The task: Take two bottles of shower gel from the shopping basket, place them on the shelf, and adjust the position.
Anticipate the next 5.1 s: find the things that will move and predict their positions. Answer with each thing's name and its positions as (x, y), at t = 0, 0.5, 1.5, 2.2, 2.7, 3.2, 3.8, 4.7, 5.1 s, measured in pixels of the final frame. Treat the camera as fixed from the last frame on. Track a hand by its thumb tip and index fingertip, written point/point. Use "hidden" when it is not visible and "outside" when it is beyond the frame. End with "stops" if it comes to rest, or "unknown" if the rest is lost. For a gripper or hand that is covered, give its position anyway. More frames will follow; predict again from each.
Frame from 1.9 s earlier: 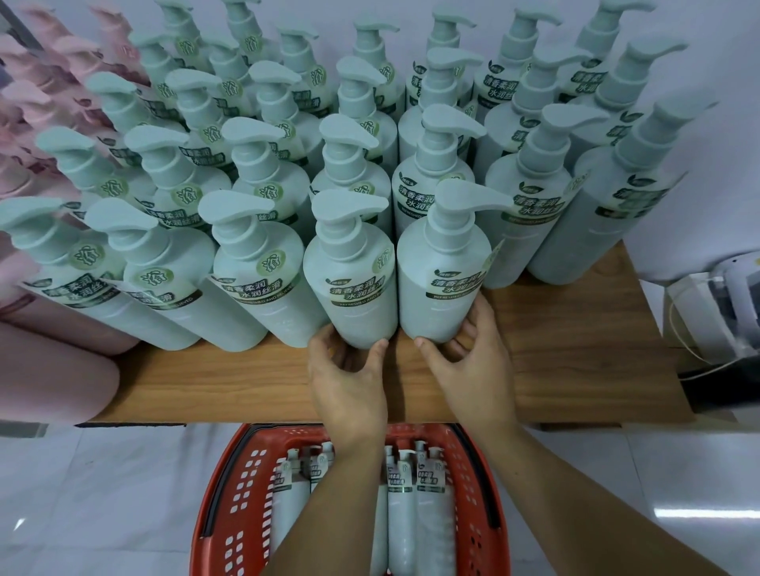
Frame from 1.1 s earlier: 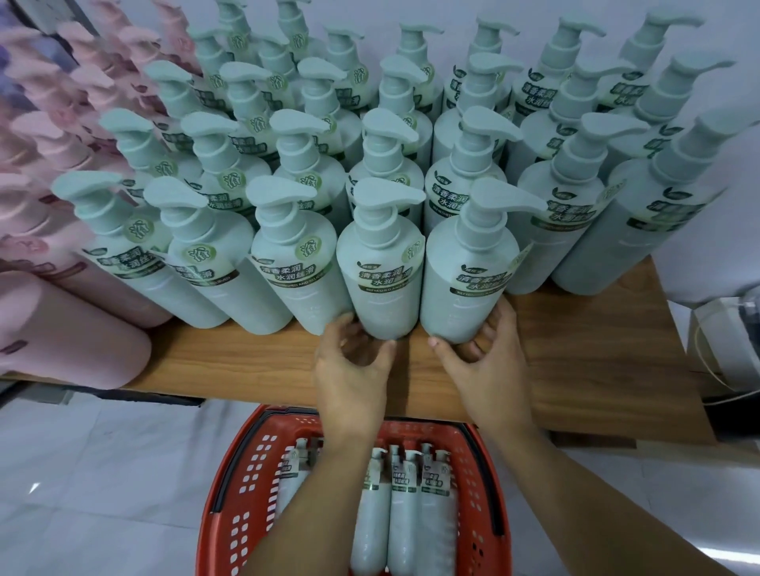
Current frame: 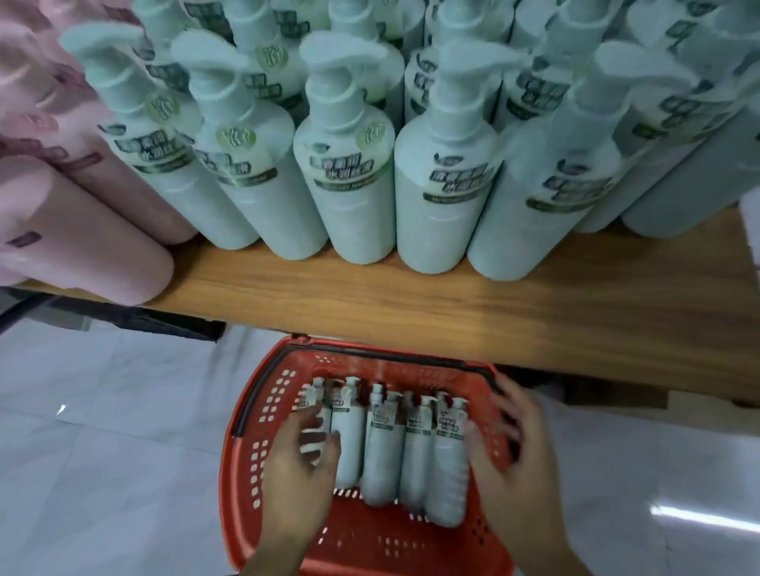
green pump bottle: (382, 454) (380, 442) (388, 453) (744, 216) (672, 210) (606, 227) (570, 224) (704, 200) (685, 205)
green pump bottle: (448, 469) (444, 460) (443, 461) outside outside (730, 229) (688, 228) outside outside
left hand: (338, 432)/(329, 408) (400, 459)/(378, 442) (405, 466)/(387, 437) outside/(751, 120) outside/(656, 174) (677, 275)/(607, 237) (654, 276)/(565, 245) outside outside
right hand: (468, 417)/(495, 375) (432, 474)/(450, 472) (424, 461)/(456, 452) outside outside (732, 287)/outside (701, 292)/(746, 203) outside outside

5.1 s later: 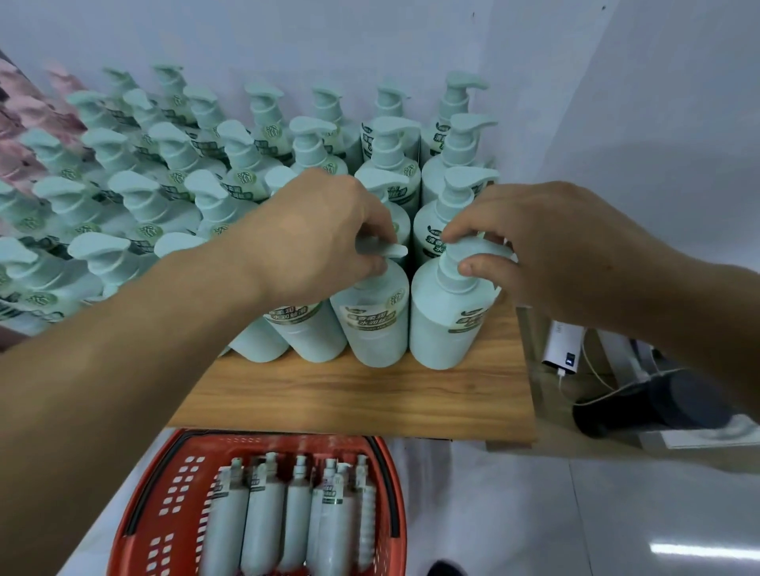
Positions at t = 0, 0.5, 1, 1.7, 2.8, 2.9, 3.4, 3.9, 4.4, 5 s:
green pump bottle: (389, 214) (389, 214) (389, 214) (377, 225) stops
left hand: (390, 254)/(398, 232) (386, 273)/(377, 244) (395, 283)/(397, 228) (379, 197)/(379, 170) (399, 183)/(398, 152) (394, 131)/(388, 105) (400, 144)/(400, 120) (400, 77)/(386, 60) (409, 99)/(393, 77) (411, 98)/(388, 84)
right hand: (459, 261)/(441, 236) (462, 262)/(443, 227) (471, 242)/(454, 195) (450, 186)/(449, 159) (463, 163)/(468, 136) (488, 99)/(494, 70) (453, 131)/(453, 121) (456, 76)/(450, 52) (459, 92)/(445, 80) (463, 90)/(442, 80)

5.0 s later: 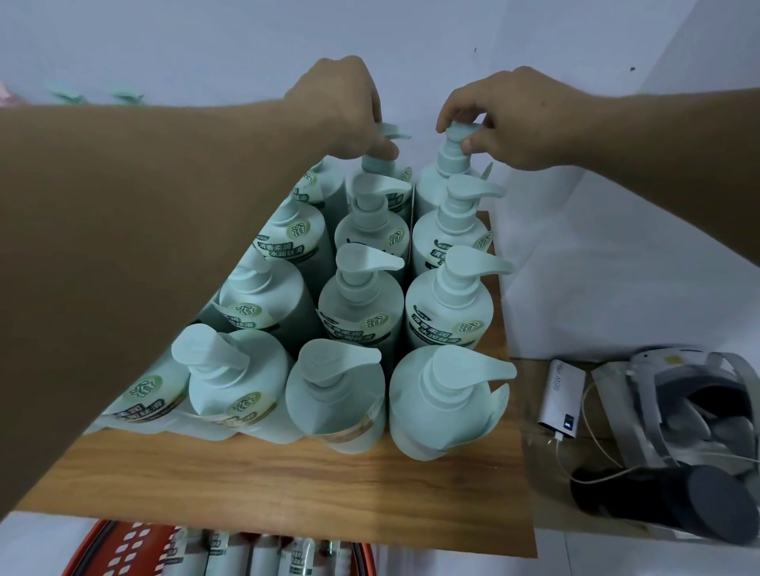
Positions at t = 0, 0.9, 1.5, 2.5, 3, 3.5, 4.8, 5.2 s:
green pump bottle: (337, 401) (342, 408) (342, 423) (263, 535) (371, 371) (367, 361) hidden hidden
green pump bottle: (442, 401) (445, 402) (455, 406) (444, 417) (455, 390) (448, 394) hidden hidden
left hand: (404, 148)/(378, 129) (366, 408)/(365, 346) (374, 403)/(365, 348) (230, 466)/(236, 408) (361, 454)/(346, 438) (361, 451)/(345, 421) outside outside
right hand: (464, 142)/(441, 130) (372, 454)/(482, 365) (383, 437)/(497, 382) (385, 490)/(486, 423) (395, 458)/(457, 402) (395, 452)/(458, 403) outside/(327, 574) outside/(334, 565)

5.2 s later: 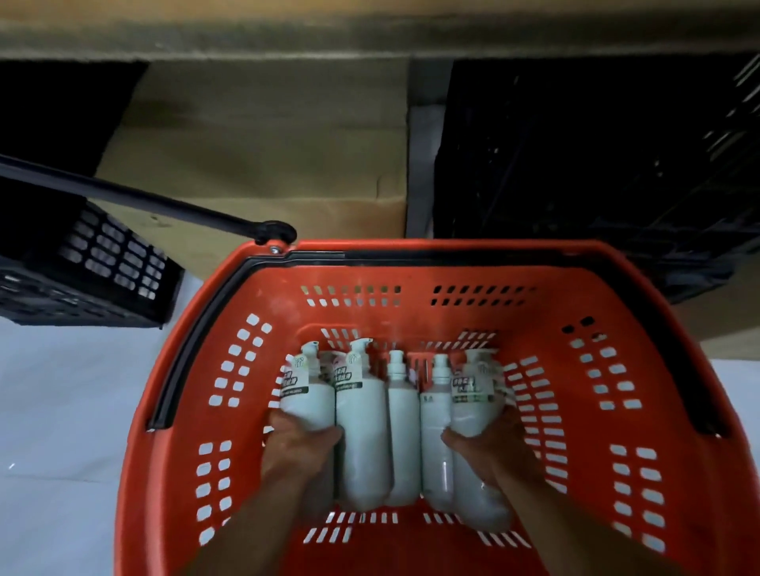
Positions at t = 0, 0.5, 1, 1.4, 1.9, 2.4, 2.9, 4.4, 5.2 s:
green pump bottle: (306, 422) (307, 426) hidden hidden hidden hidden hidden outside outside
green pump bottle: (479, 437) (457, 441) hidden hidden hidden hidden hidden hidden outside
left hand: (340, 427)/(292, 421) (354, 431)/(297, 389) unknown
right hand: (437, 432)/(503, 404) (422, 449)/(454, 370) unknown

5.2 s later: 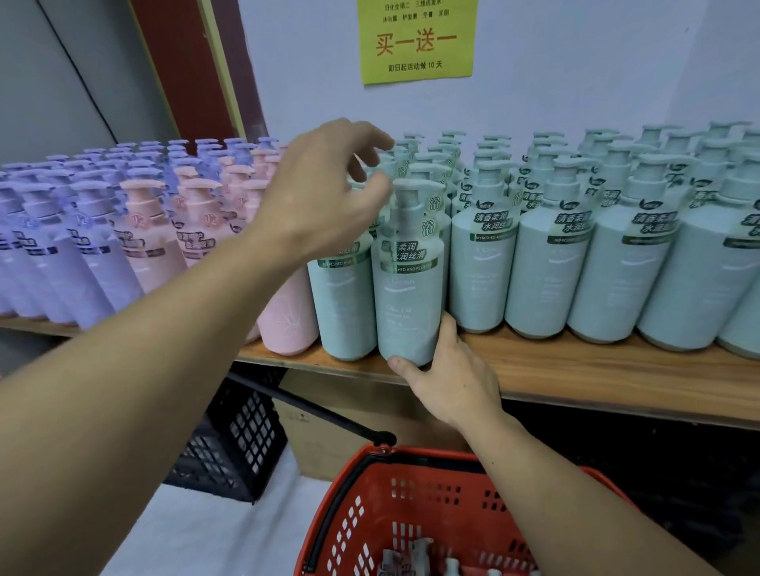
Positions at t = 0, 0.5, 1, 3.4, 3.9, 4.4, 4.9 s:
green pump bottle: (343, 287) (342, 283) (357, 295) stops
green pump bottle: hidden hidden outside (324, 542) (388, 522) (527, 314) (513, 284)
green pump bottle: hidden hidden outside outside (570, 533) outside (698, 294)
left hand: (381, 167)/(393, 137) (348, 194)/(368, 178) (363, 242)/(374, 209) (332, 521)/(327, 498) (385, 505)/(369, 469) (584, 305)/(492, 264) (562, 299)/(473, 256)
right hand: (391, 354)/(437, 310) (393, 353)/(438, 312) (414, 389)/(461, 321) outside (545, 569)/(604, 475) (611, 317)/(724, 265) (575, 299)/(670, 248)

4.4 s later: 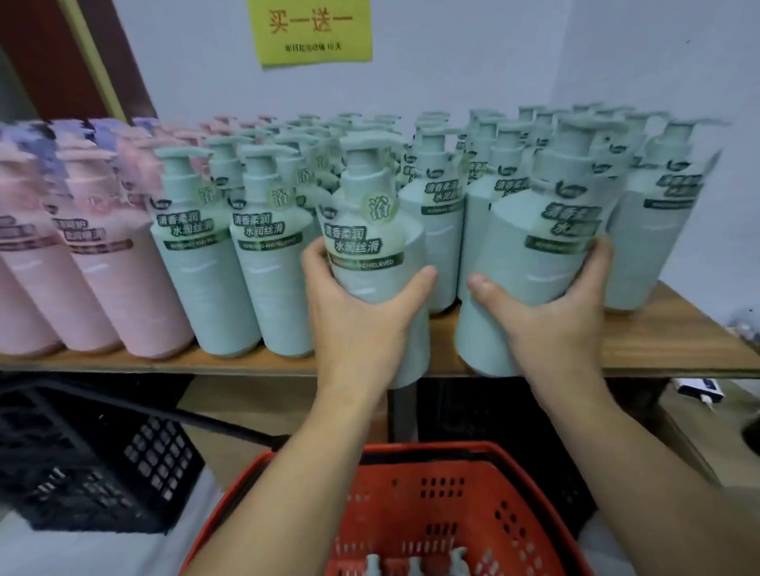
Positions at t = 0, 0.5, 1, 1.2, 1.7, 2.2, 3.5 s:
green pump bottle: (378, 279) (380, 254) (374, 259) (375, 259) (369, 257) (358, 256) (355, 261)
green pump bottle: (528, 267) (498, 233) (482, 239) (470, 234) (454, 234) (438, 242) (433, 249)
left hand: (435, 266)/(351, 232) (432, 267)/(345, 229) (422, 304)/(354, 257) (426, 310)/(334, 226) (363, 161)/(367, 145) (355, 155)/(360, 141) (366, 163)/(356, 142)
right hand: (470, 279)/(565, 222) (442, 265)/(526, 211) (433, 319)/(486, 251) (422, 321)/(477, 251) (414, 318)/(464, 253) (408, 336)/(460, 271) (412, 328)/(454, 275)

